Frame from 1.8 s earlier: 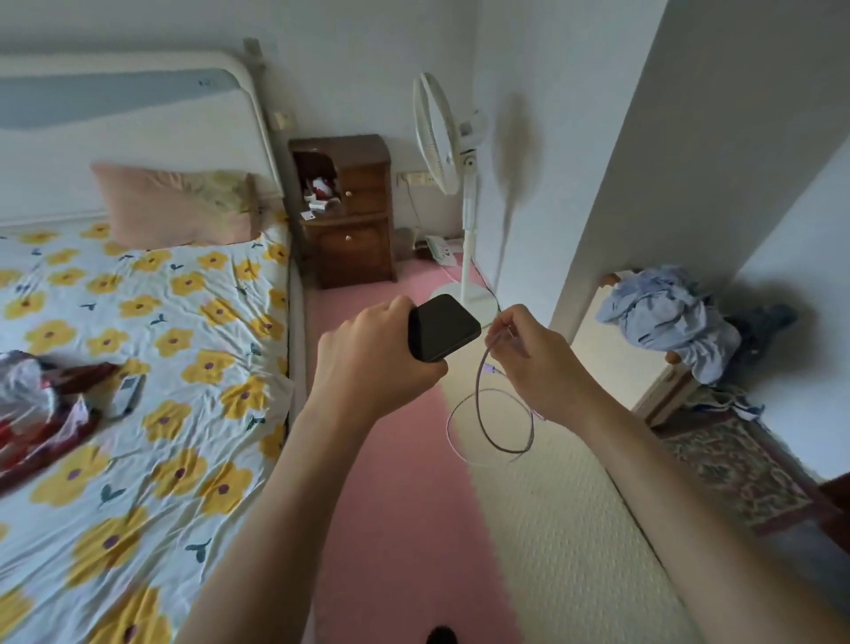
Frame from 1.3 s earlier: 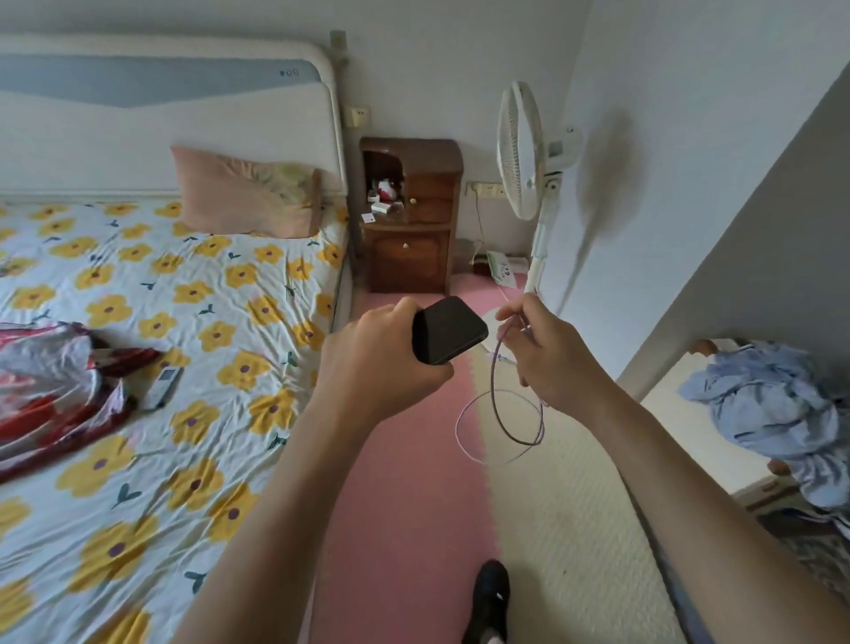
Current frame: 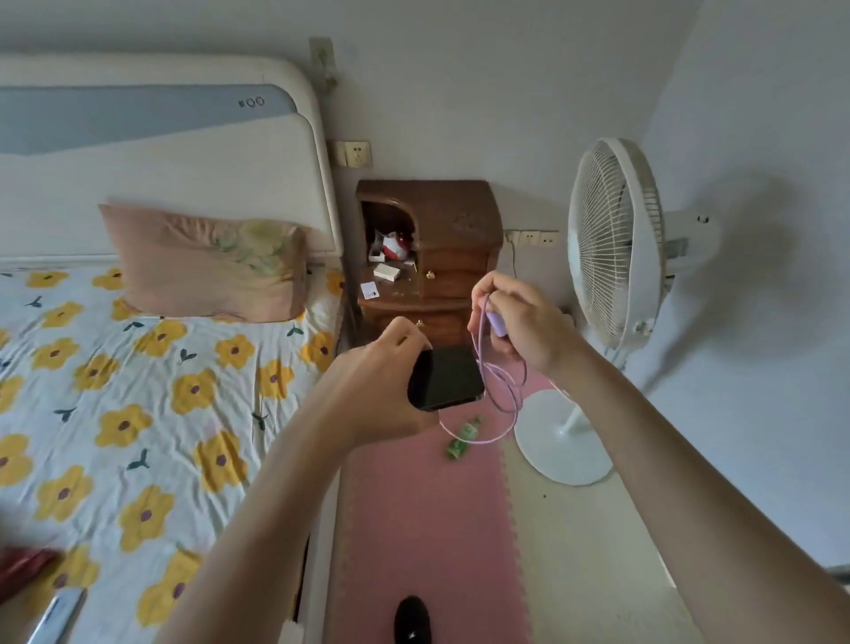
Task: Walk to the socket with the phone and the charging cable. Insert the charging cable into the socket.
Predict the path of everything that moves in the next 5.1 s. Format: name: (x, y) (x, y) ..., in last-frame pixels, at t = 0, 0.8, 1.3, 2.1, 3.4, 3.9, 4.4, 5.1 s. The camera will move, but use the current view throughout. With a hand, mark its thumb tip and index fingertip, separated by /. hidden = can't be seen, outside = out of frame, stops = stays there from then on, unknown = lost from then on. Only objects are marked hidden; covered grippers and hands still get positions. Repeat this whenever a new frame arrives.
black smartphone: (437, 378) (449, 213) (473, 167) (476, 129) (520, 137) (511, 127) (504, 125) (498, 129)
purple charging cable with plug: (495, 345) (478, 164) (485, 127) (506, 87) (555, 93) (543, 97) (514, 98) (534, 103)
left hand: (443, 413)/(433, 358) (454, 224)/(451, 210) (476, 177)/(489, 155) (471, 136)/(491, 121) (518, 144)/(530, 132) (506, 133)/(523, 120) (501, 124)/(522, 122) (491, 137)/(515, 119)
right hand: (491, 300)/(479, 313) (471, 144)/(465, 147) (474, 111)/(472, 117) (507, 80)/(501, 78) (554, 83)/(551, 81) (547, 91)/(540, 85) (516, 90)/(511, 91) (543, 89)/(538, 89)

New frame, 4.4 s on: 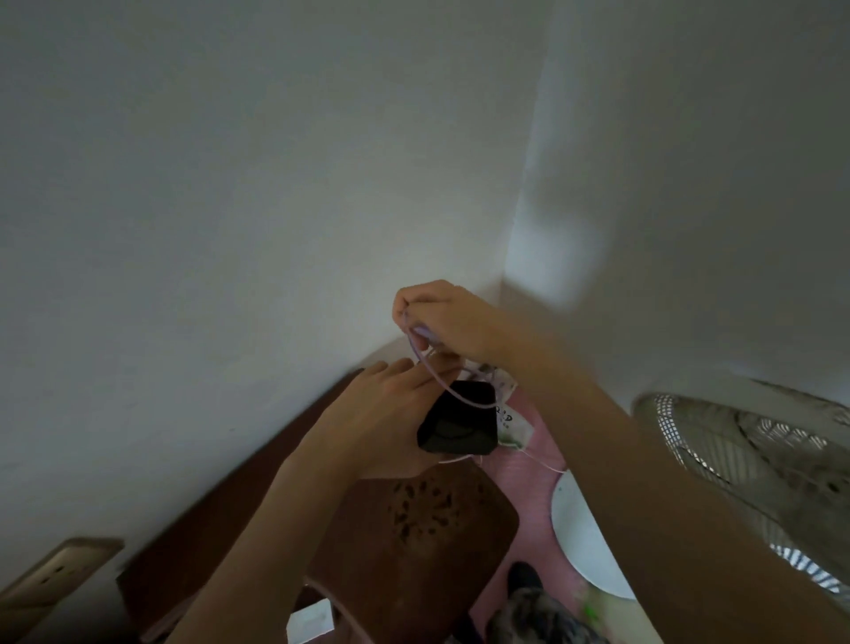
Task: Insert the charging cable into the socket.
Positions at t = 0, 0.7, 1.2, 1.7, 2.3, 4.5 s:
black smartphone: (452, 418) (435, 425) (414, 413) (492, 332) (553, 314) (423, 366)
purple charging cable with plug: (428, 343) (463, 313) (478, 287) (475, 146) outside (462, 349)
left hand: (464, 445)/(467, 369) (437, 456)/(454, 377) (418, 438)/(430, 365) (503, 360)/(523, 305) (546, 341)/(575, 295) (440, 369)/(424, 342)
right hand: (410, 315)/(411, 335) (462, 273)/(445, 275) (452, 304)/(459, 297) (455, 138)/(454, 123) outside (460, 351)/(462, 355)

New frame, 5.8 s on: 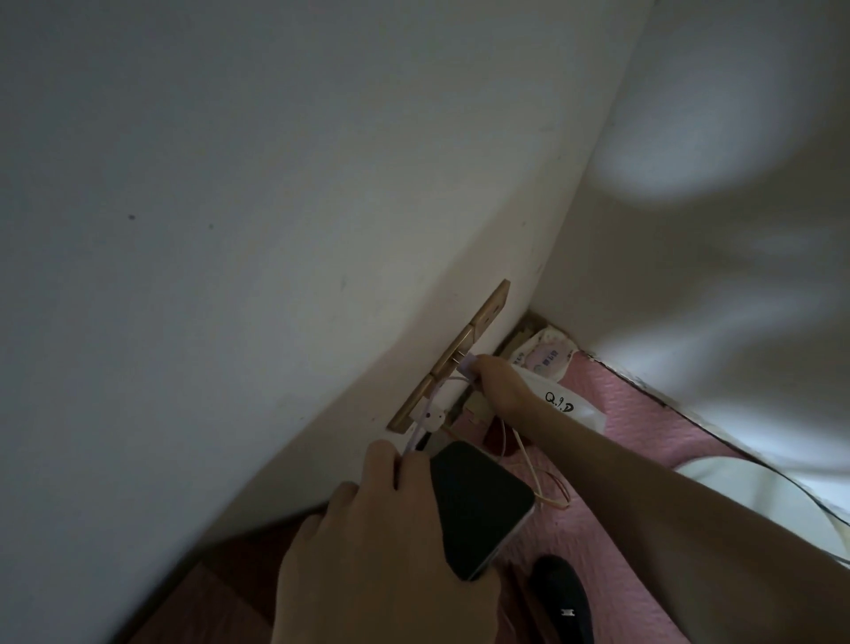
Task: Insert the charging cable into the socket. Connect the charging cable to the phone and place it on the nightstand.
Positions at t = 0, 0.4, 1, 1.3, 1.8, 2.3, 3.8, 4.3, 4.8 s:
black smartphone: (467, 511) (465, 489) (466, 515) outside hidden hidden hidden hidden hidden
purple charging cable with plug: (467, 367) (470, 366) (475, 364) (465, 386) (538, 540) (545, 615) hidden outside (514, 616)
left hand: (498, 538)/(446, 439) (493, 512)/(442, 428) (502, 545)/(445, 464) unknown

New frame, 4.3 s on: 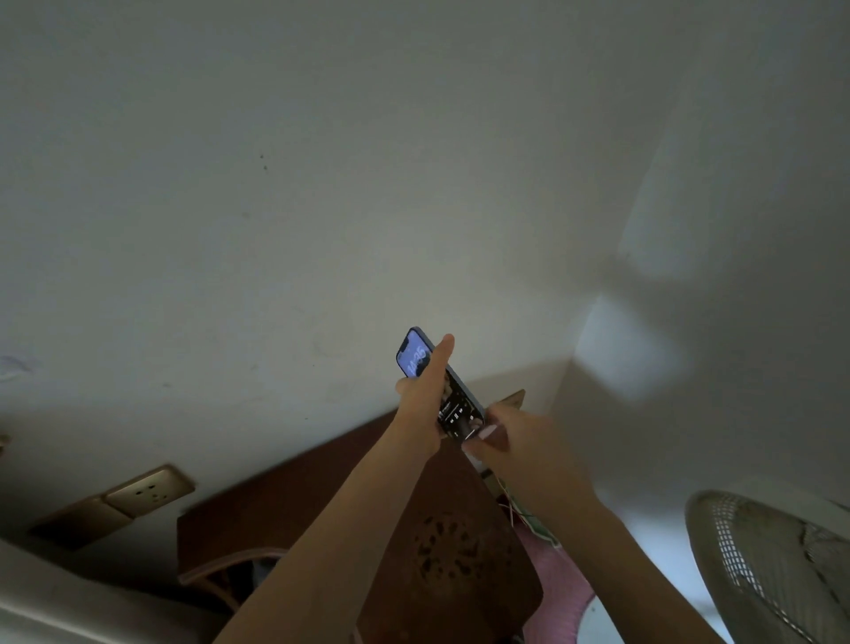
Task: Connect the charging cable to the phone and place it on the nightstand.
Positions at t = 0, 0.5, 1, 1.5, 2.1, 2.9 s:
black smartphone: (442, 386) (431, 414) (402, 463) (420, 472) stops
purple charging cable with plug: (487, 436) (494, 420) (488, 412) stops
left hand: (459, 334)/(436, 374) (436, 414)/(416, 415) (411, 455)/(396, 464) (397, 476)/(387, 458) (395, 463)/(388, 449) (393, 452)/(408, 467)
right hand: (463, 441)/(475, 426) (428, 456)/(456, 412) (398, 490)/(421, 462) (412, 500)/(438, 467) (405, 509)/(443, 472) (410, 501)/(444, 468)

